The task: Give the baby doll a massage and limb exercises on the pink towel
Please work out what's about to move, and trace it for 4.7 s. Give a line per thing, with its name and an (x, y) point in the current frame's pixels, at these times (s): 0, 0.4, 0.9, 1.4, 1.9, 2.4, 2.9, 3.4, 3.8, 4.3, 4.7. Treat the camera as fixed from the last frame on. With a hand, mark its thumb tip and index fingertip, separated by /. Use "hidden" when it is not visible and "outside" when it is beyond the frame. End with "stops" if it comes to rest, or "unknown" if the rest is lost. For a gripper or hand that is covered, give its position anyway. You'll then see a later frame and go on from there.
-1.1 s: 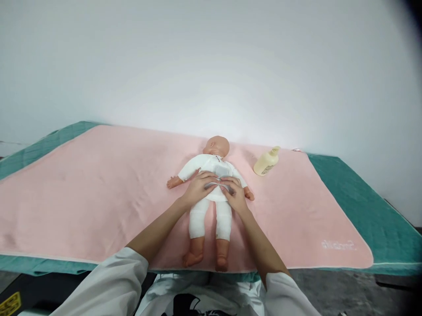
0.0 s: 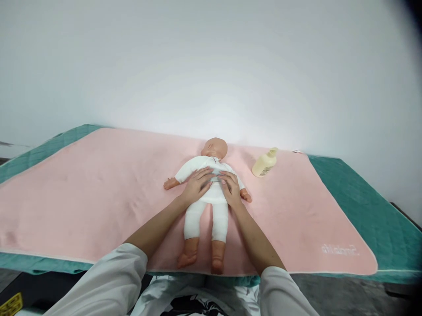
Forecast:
left hand: (211, 182)/(216, 177) (211, 181)/(215, 176) (212, 177)/(217, 172) (211, 172)/(216, 172) (212, 171)/(218, 167) (212, 171)/(216, 169) (212, 170)/(215, 164) (212, 170)/(215, 165) (211, 172)/(215, 167) (206, 195)/(211, 197) (209, 192)/(212, 196)
right hand: (223, 181)/(217, 178) (222, 179)/(217, 174) (222, 174)/(216, 170) (222, 174)/(214, 171) (225, 173)/(217, 168) (221, 170)/(215, 168) (220, 171)/(217, 164) (218, 171)/(214, 165) (222, 172)/(219, 165) (227, 198)/(218, 195) (221, 197)/(215, 200)

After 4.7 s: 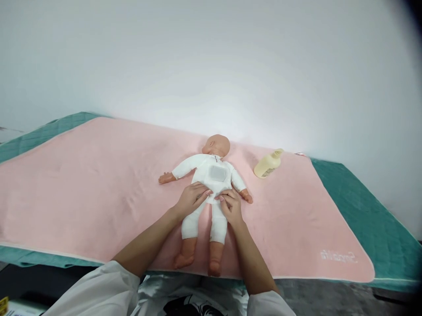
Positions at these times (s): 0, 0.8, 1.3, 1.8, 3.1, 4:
left hand: (210, 191)/(212, 195) (210, 191)/(213, 191) (211, 193)/(214, 189) (212, 191)/(214, 185) (215, 189)/(216, 177) (213, 175)/(218, 172)
right hand: (222, 197)/(215, 200) (225, 194)/(217, 193) (225, 192)/(218, 193) (225, 191)/(218, 188) (224, 189)/(219, 180) (227, 177)/(219, 173)

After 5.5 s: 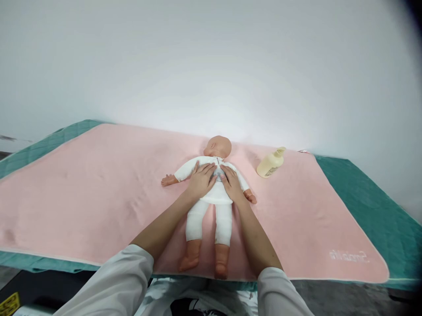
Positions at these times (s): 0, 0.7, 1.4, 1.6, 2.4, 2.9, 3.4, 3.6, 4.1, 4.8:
left hand: (216, 175)/(218, 167) (212, 179)/(218, 174) (219, 194)/(215, 200) (219, 194)/(215, 200) (216, 188)/(216, 194) (214, 188)/(218, 190) (216, 187)/(218, 188) (216, 187)/(219, 188) (215, 188)/(221, 180) (218, 180)/(220, 178)
right hand: (221, 175)/(219, 166) (228, 179)/(223, 172) (225, 199)/(219, 202) (225, 198)/(219, 202) (228, 192)/(220, 195) (230, 194)/(221, 192) (226, 192)/(218, 190) (227, 192)/(219, 190) (225, 194)/(219, 184) (226, 180)/(219, 178)

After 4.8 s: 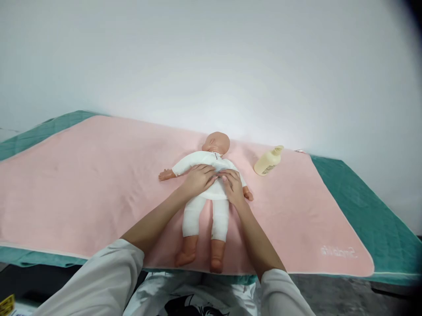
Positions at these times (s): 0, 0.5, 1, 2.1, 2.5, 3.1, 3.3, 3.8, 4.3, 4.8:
left hand: (216, 177)/(218, 174) (216, 174)/(218, 174) (215, 174)/(218, 168) (214, 173)/(218, 164) (214, 172)/(218, 166) (213, 179)/(212, 184) (218, 190)/(211, 193) (219, 189)/(211, 194) (215, 183)/(211, 187) (215, 182)/(211, 187)
right hand: (224, 177)/(217, 175) (224, 173)/(217, 173) (221, 175)/(217, 168) (217, 174)/(216, 163) (217, 173)/(214, 164) (226, 183)/(221, 183) (220, 190)/(220, 199) (220, 192)/(224, 200) (220, 187)/(217, 192) (220, 185)/(217, 190)

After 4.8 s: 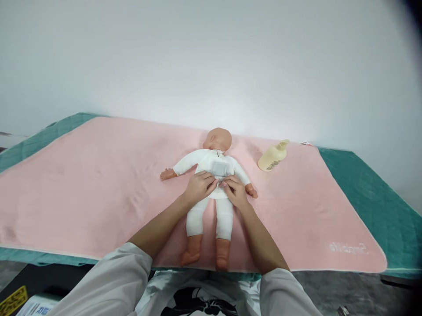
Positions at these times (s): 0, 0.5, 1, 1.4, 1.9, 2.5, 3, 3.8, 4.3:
left hand: (218, 180)/(214, 185) (215, 177)/(216, 179) (215, 178)/(218, 177) (215, 177)/(220, 172) (216, 176)/(220, 173) (218, 172)/(219, 165) (218, 170)/(220, 163) (219, 168)/(220, 161) (219, 168)/(219, 159)
right hand: (223, 183)/(220, 188) (225, 181)/(218, 180) (227, 180)/(219, 179) (226, 180)/(220, 172) (226, 178)/(221, 171) (224, 172)/(220, 164) (226, 169)/(221, 163) (224, 166)/(218, 161) (221, 167)/(218, 159)

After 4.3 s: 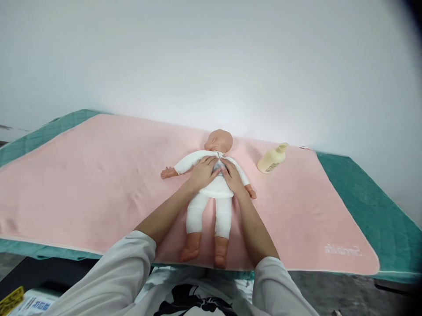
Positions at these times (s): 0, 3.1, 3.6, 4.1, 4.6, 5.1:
baby doll in white outfit: (214, 184) (260, 224) (296, 315) outside outside outside
left hand: (219, 168)/(220, 159) (302, 253)/(285, 184) outside (204, 226)/(216, 229) outside/(257, 297) outside/(256, 302)

